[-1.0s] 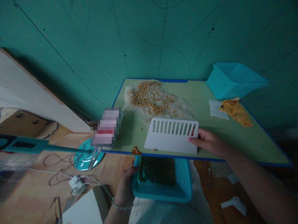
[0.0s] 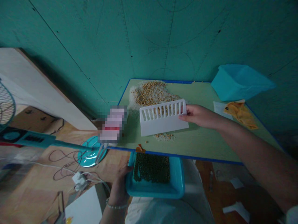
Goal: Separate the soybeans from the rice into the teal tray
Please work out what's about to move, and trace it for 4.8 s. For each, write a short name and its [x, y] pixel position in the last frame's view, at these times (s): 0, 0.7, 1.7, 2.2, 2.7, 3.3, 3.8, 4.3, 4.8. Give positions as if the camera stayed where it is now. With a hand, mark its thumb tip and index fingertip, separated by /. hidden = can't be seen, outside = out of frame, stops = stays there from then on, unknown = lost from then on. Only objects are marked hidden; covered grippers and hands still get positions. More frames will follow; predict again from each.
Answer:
white slotted plastic scraper: [164, 118] [171, 119] [173, 129] [173, 134] [174, 135] [178, 130] [177, 132] [176, 136] [176, 139]
shallow teal tray with soybeans: [156, 175] [161, 177] [164, 177] stops
mixed soybeans and rice: [152, 95] [154, 96] [158, 101] stops
left hand: [135, 167]/[138, 161] [140, 168]/[142, 162] [143, 166]/[145, 162] [144, 168]/[146, 164] [144, 167]/[146, 163] [145, 166]/[147, 161] stops
right hand: [176, 118]/[174, 117] [183, 124]/[182, 121] [186, 134]/[184, 132] [187, 138]/[185, 135] [188, 140]/[184, 137] [192, 136]/[190, 134] [191, 137]/[189, 135] [191, 140]/[189, 138] [191, 143]/[188, 141]

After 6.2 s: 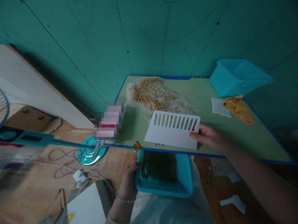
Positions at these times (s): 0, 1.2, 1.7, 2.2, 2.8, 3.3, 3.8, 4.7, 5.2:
white slotted plastic scraper: [173, 129] [178, 128] [167, 119] [184, 98] [182, 95] [168, 98] [167, 105] [162, 115] [173, 103]
mixed soybeans and rice: [155, 97] [155, 97] [155, 93] [152, 97] [153, 98] [147, 98] [147, 98] [154, 94] [149, 93]
left hand: [143, 164]/[146, 157] [143, 163]/[146, 158] [142, 161]/[146, 152] [143, 162]/[146, 155] [141, 163]/[140, 158] [138, 164]/[138, 157] [138, 163]/[139, 157] [140, 164]/[143, 156] [140, 162]/[142, 155]
right hand: [187, 135]/[186, 132] [193, 135]/[190, 132] [179, 125]/[178, 123] [195, 108]/[194, 106] [193, 102]/[191, 100] [179, 103]/[177, 100] [179, 109]/[178, 107] [175, 121]/[174, 121] [184, 111]/[183, 108]

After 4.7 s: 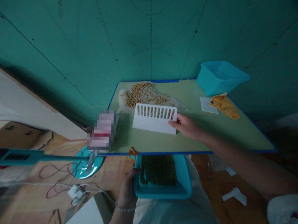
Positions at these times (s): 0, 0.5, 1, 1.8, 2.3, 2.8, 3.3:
white slotted plastic scraper: [155, 118] [165, 106] [167, 98] [168, 100] [166, 103] [165, 103] [164, 109]
right hand: [167, 123]/[167, 123] [175, 112]/[174, 110] [176, 104]/[176, 103] [178, 104]/[176, 101] [177, 106]/[175, 103] [176, 107]/[174, 104] [175, 112]/[173, 110]

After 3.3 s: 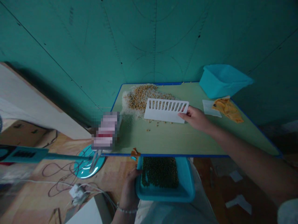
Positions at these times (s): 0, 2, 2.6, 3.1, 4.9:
white slotted plastic scraper: [166, 111] [160, 130] [178, 113] [185, 125] [177, 123]
shallow teal tray with soybeans: [165, 179] [161, 178] [161, 178] [165, 178] [159, 177]
left hand: [138, 170]/[138, 163] [140, 166]/[143, 154] [139, 165]/[144, 155] [143, 165]/[147, 158] [137, 167]/[139, 153]
right hand: [178, 114]/[176, 112] [173, 128]/[172, 128] [190, 118]/[189, 114] [196, 130]/[194, 128] [188, 127]/[188, 124]

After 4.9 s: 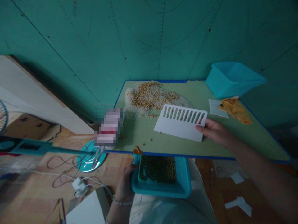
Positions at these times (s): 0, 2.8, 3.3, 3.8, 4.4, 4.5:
white slotted plastic scraper: [181, 123] [221, 94] [207, 117] [195, 109] [167, 107] [167, 110]
shallow teal tray with soybeans: [161, 176] [147, 174] [156, 177] stops
left hand: [139, 165]/[141, 151] [127, 166]/[130, 160] [135, 166]/[139, 157] [135, 166]/[139, 157] [135, 168]/[139, 161] [136, 167]/[140, 160]
right hand: [193, 127]/[192, 124] [218, 111]/[227, 108] [216, 126]/[219, 123] [206, 117]/[208, 114] [178, 110]/[176, 108] [178, 112]/[177, 109]

